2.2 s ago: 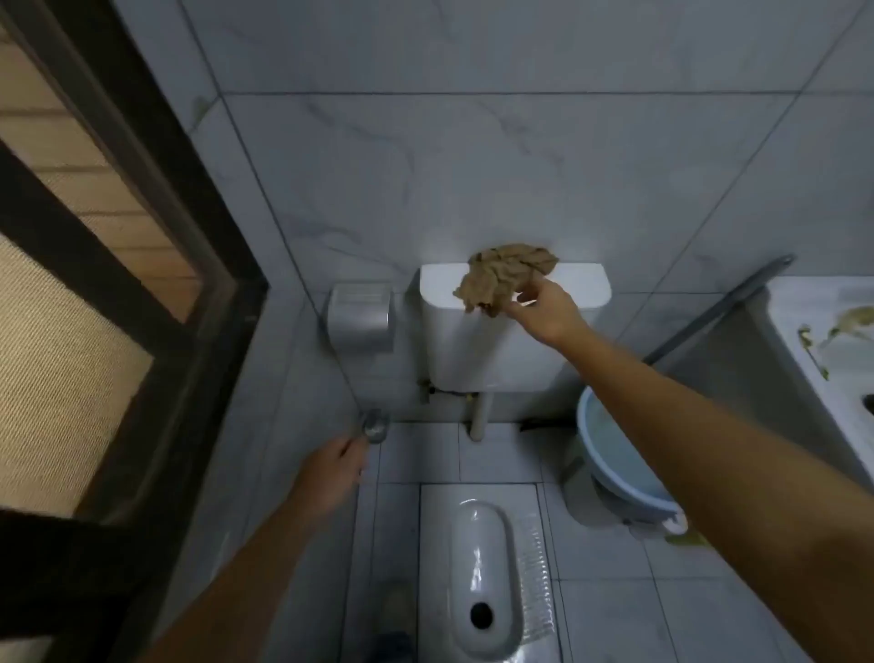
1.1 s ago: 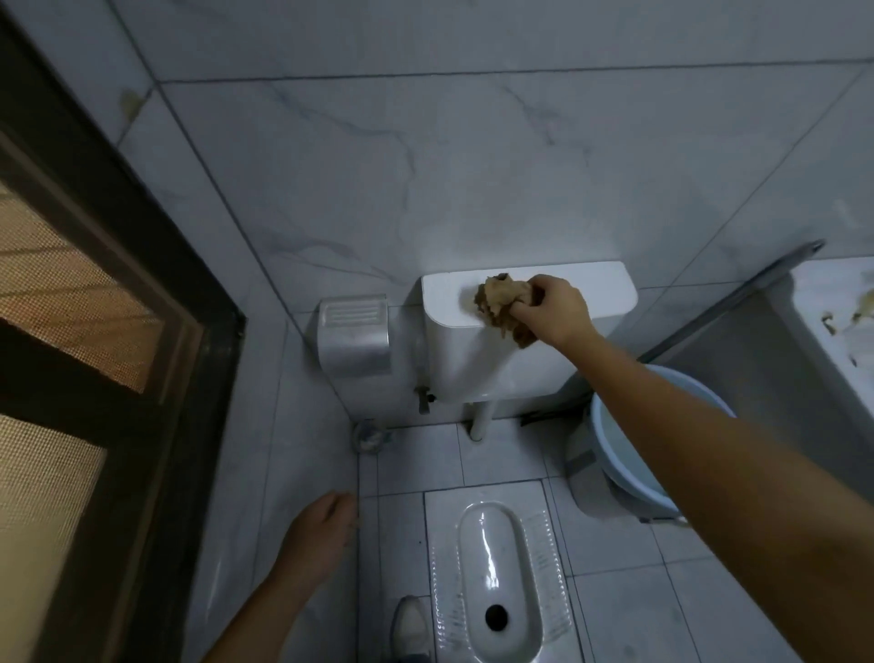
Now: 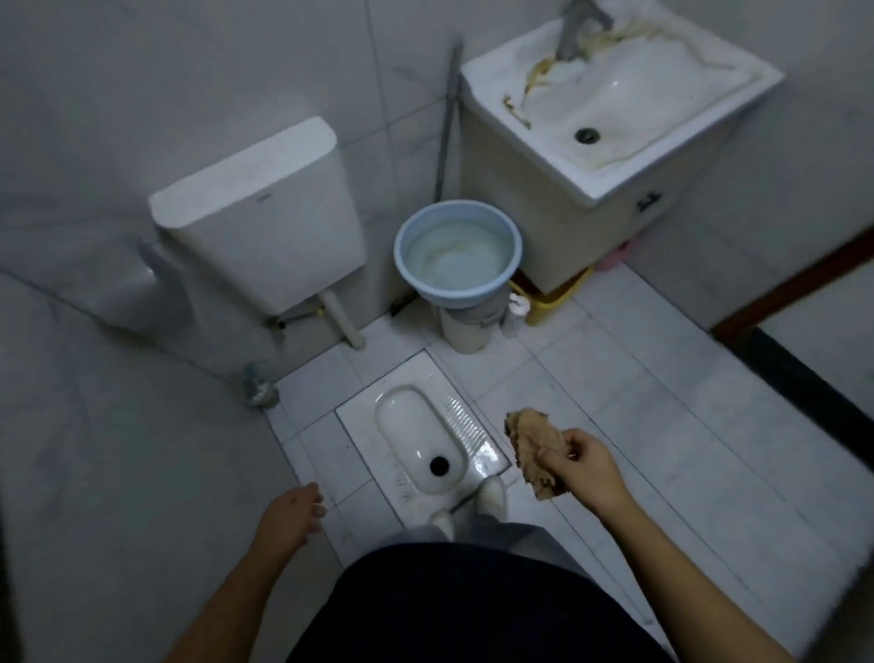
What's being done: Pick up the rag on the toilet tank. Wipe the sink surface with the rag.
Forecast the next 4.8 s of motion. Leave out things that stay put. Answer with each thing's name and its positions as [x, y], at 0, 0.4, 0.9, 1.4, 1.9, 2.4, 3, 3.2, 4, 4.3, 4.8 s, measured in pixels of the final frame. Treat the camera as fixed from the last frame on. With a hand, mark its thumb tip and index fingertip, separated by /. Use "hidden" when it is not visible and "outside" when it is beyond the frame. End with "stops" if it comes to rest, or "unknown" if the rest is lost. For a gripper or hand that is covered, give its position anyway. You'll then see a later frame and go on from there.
brown rag: [537, 450] [677, 594] [763, 520] [835, 368] [855, 261] [746, 139] [675, 70] [632, 41] [512, 85] [501, 104] [511, 110]
left hand: [314, 490]/[323, 509] [497, 456]/[497, 472] [563, 396]/[559, 409] [624, 290]/[618, 304] [699, 203]/[696, 217] [643, 206]/[649, 216] [591, 141]/[596, 154] [577, 135]/[563, 147] [569, 139]/[543, 144] [566, 146]/[540, 148] [563, 152]/[540, 149]
right hand: [540, 457]/[549, 455] [677, 597]/[690, 607] [770, 518]/[771, 530] [846, 375]/[853, 383] [864, 261]/[872, 268] [760, 137]/[763, 137] [668, 52]/[662, 55] [635, 27]/[631, 30] [530, 81]/[515, 69] [513, 112]/[495, 99] [526, 120]/[507, 105]

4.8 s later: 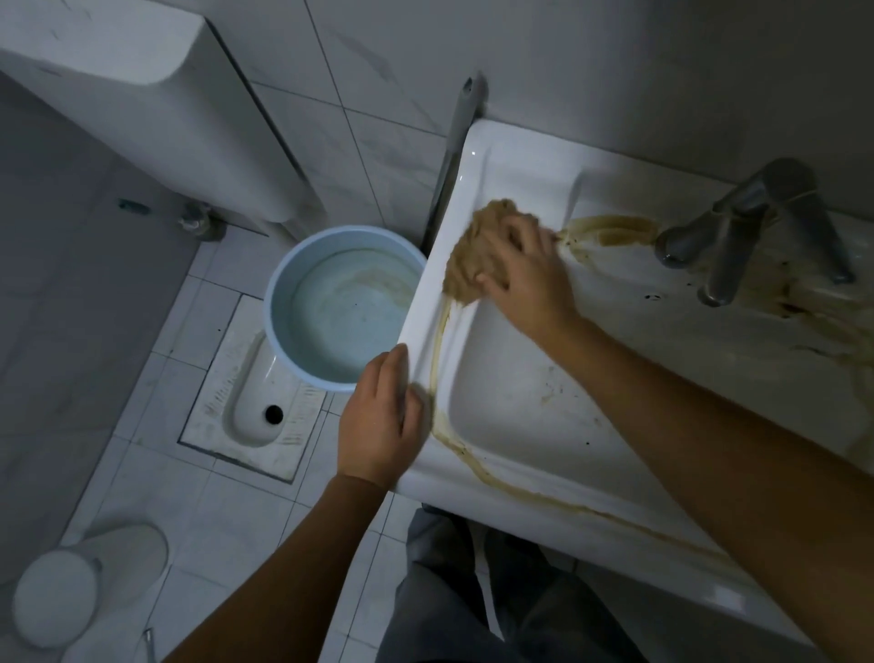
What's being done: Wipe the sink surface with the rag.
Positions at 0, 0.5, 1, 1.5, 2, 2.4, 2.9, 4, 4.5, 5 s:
brown rag: [481, 249] [454, 333] [468, 267] [450, 353] [442, 413] [464, 441] [484, 449] [448, 452] [574, 487] [628, 503]
left hand: [414, 384]/[403, 345] [418, 386]/[402, 346] [425, 432]/[413, 383] [418, 436]/[406, 376] [423, 434]/[407, 376] [429, 464]/[417, 421] [428, 469]/[411, 421] [423, 477]/[409, 417] [495, 481]/[478, 446] [493, 482]/[476, 451]
right hand: [483, 281]/[486, 236] [467, 356]/[458, 316] [469, 292]/[475, 251] [465, 375]/[449, 336] [447, 446]/[432, 407] [471, 462]/[453, 415] [494, 465]/[481, 432] [465, 474]/[442, 442] [592, 518]/[573, 477] [647, 540]/[641, 493]

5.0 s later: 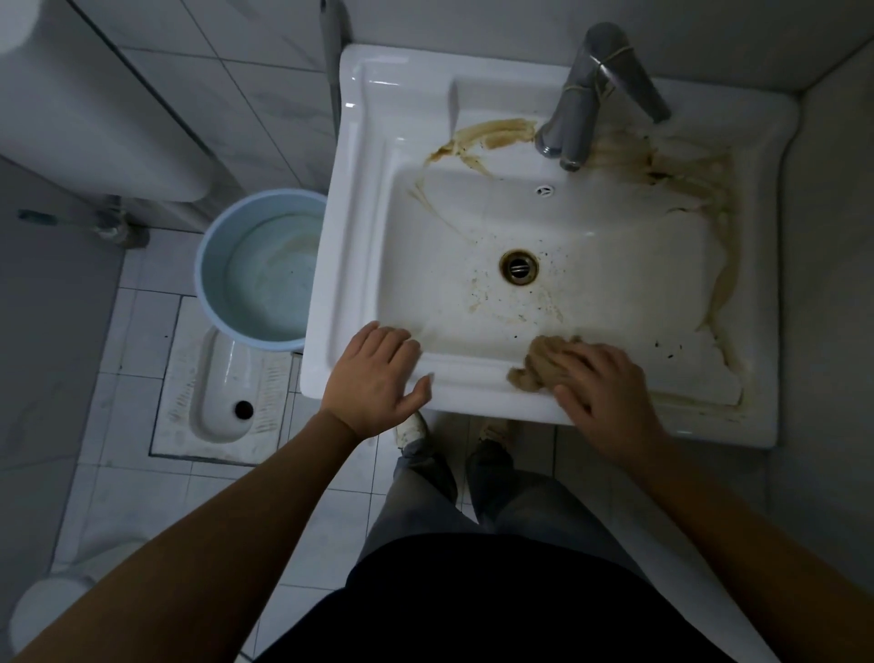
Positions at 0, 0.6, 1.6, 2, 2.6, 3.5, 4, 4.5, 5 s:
brown rag: [544, 364] [498, 376] [710, 398] [699, 381] [706, 327] [683, 194] [679, 177] [613, 163] [694, 167]
left hand: [426, 372]/[410, 353] [427, 371]/[410, 357] [553, 398]/[533, 372] [555, 397]/[532, 373] [554, 396]/[533, 369] [520, 380]/[502, 364] stops
right hand: [561, 386]/[554, 355] [509, 401]/[502, 374] [714, 427]/[717, 401] [706, 407]/[710, 377] [702, 359]/[711, 330] [695, 218]/[699, 181] [698, 195]/[708, 180] [621, 181]/[626, 144] [714, 190]/[714, 164]

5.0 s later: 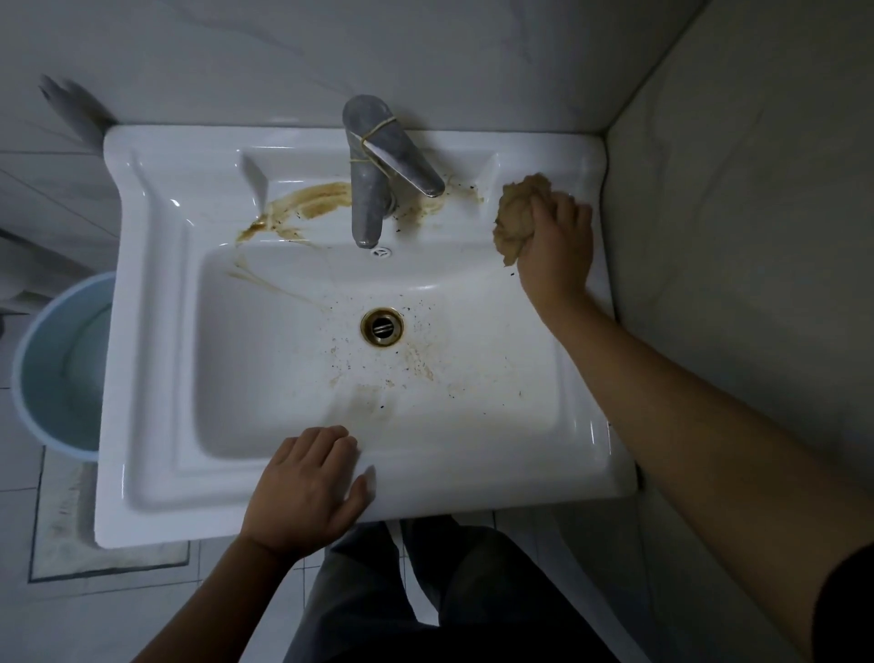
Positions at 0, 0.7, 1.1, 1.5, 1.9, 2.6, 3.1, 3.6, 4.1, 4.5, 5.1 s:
brown rag: [519, 215] [526, 215] [507, 211] [422, 199] [442, 228] [435, 204] [438, 229] [429, 229] [530, 278] [523, 251] [550, 438]
right hand: [539, 237]/[538, 208] [523, 256]/[527, 222] [513, 235]/[517, 207] [435, 219]/[437, 183] [458, 243]/[446, 208] [448, 224]/[451, 198] [448, 245]/[443, 220] [439, 242]/[439, 218] [544, 303]/[540, 276] [545, 274]/[539, 239] [561, 471]/[566, 434]

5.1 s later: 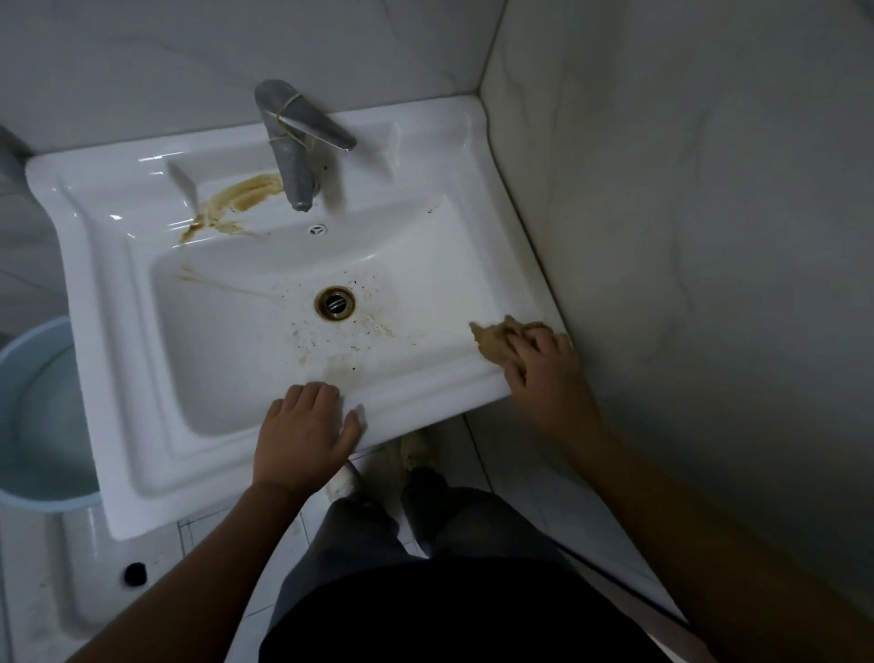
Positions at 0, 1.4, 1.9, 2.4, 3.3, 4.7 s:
brown rag: [500, 340] [335, 406] [179, 454] [230, 224] [229, 196] [223, 222]
left hand: [356, 410]/[334, 411] [255, 459]/[244, 436] [144, 455]/[121, 423] [148, 360]/[131, 333] stops
right hand: [514, 361]/[512, 335] [347, 434]/[347, 401] [208, 463]/[186, 433] [247, 243]/[244, 211] [234, 223]/[242, 189] [242, 242]/[233, 214]

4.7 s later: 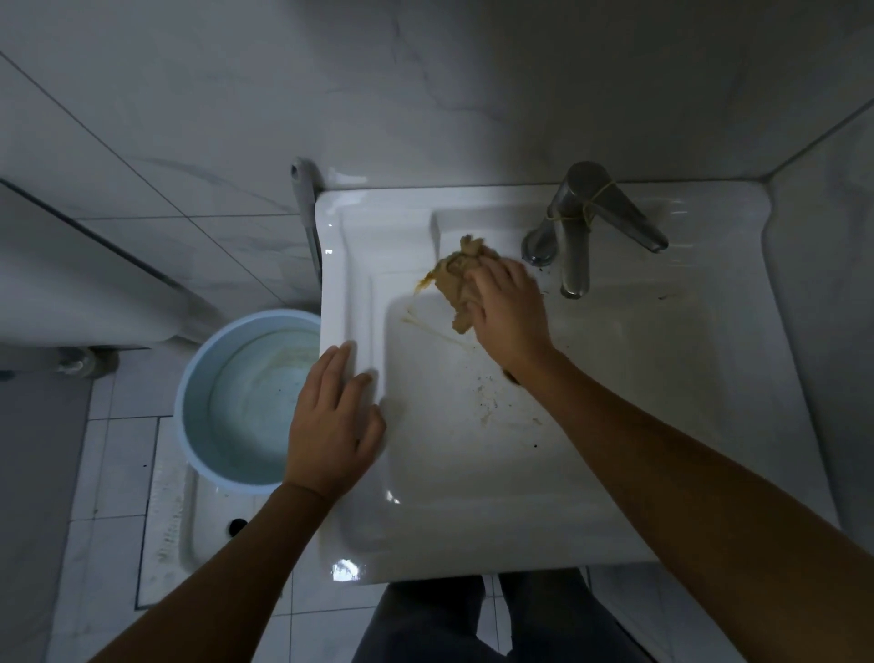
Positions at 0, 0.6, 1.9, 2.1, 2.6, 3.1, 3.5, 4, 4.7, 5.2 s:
brown rag: [462, 278] [413, 286] [517, 279] [460, 256] [374, 294] [398, 436] [456, 494] [458, 511] [704, 486] [700, 481]
left hand: [375, 406]/[365, 378] [376, 405]/[365, 376] [374, 405]/[365, 374] [375, 404]/[365, 376] [375, 404]/[365, 378] [365, 417]/[360, 396] [394, 511]/[379, 477] [389, 514]/[376, 486] [398, 521]/[377, 483] [429, 517]/[399, 490]
right hand: [474, 301]/[472, 271] [424, 311]/[415, 291] [512, 297]/[518, 271] [461, 289]/[458, 259] [387, 322]/[372, 296] [388, 455]/[381, 427] [473, 528]/[452, 490] [472, 557]/[456, 508] [725, 526]/[712, 493] [710, 510]/[698, 479]

